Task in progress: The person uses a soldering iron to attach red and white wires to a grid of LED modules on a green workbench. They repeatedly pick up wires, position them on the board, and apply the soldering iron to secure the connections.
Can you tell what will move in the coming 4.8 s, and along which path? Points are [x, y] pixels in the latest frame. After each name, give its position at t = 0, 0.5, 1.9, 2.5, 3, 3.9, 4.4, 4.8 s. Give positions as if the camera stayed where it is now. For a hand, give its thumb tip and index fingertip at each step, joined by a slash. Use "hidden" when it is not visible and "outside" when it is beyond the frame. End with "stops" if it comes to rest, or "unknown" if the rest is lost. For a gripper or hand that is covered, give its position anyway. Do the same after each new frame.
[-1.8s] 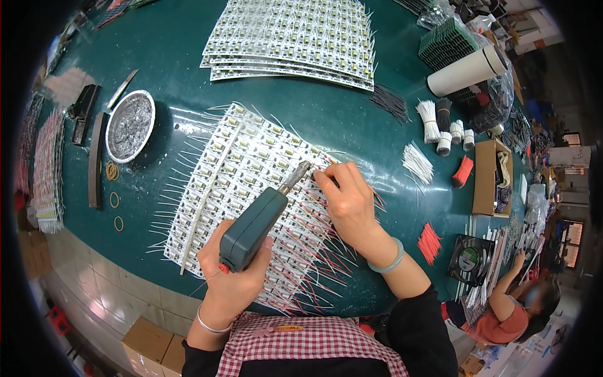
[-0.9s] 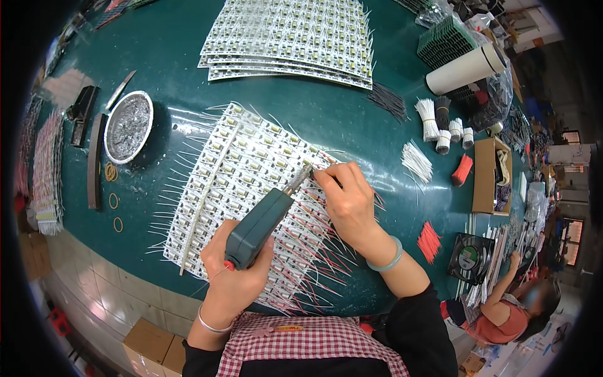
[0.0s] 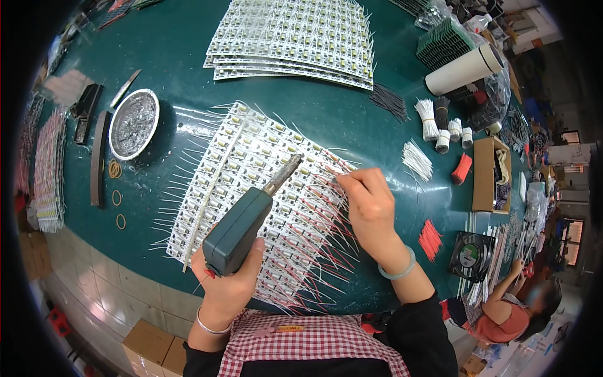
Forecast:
left hand: [263, 244]/[244, 232] [255, 246]/[238, 232] [262, 248]/[252, 237] [263, 247]/[254, 249] [260, 252]/[252, 240] [257, 261]/[247, 250] [261, 260]/[251, 257] [259, 260]/[251, 254]
right hand: [350, 192]/[343, 179] [329, 196]/[321, 183] [325, 198]/[320, 184] [326, 197]/[319, 184] [326, 197]/[320, 184] [321, 207]/[315, 195] stops

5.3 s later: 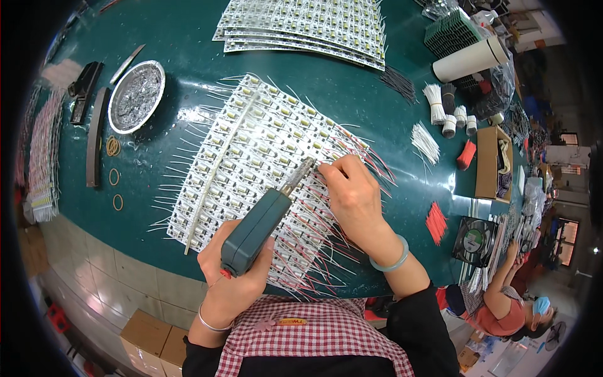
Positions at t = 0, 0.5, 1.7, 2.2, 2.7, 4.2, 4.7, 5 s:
left hand: [266, 239]/[258, 229] [269, 240]/[260, 237] [266, 241]/[258, 229] [271, 240]/[262, 237] [244, 243]/[221, 229] [263, 256]/[255, 247] [266, 253]/[257, 250] [262, 259]/[254, 252]
right hand: [333, 182]/[325, 170] [334, 183]/[327, 171] [339, 185]/[328, 172] [336, 186]/[328, 174] [338, 183]/[332, 175] [326, 197]/[320, 182] stops

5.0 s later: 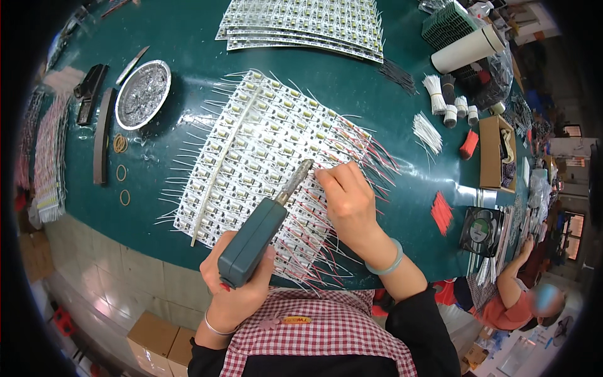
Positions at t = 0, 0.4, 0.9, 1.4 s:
right hand: [328, 189]/[323, 174] [334, 189]/[328, 174] [327, 198]/[319, 186] [325, 199]/[317, 185]

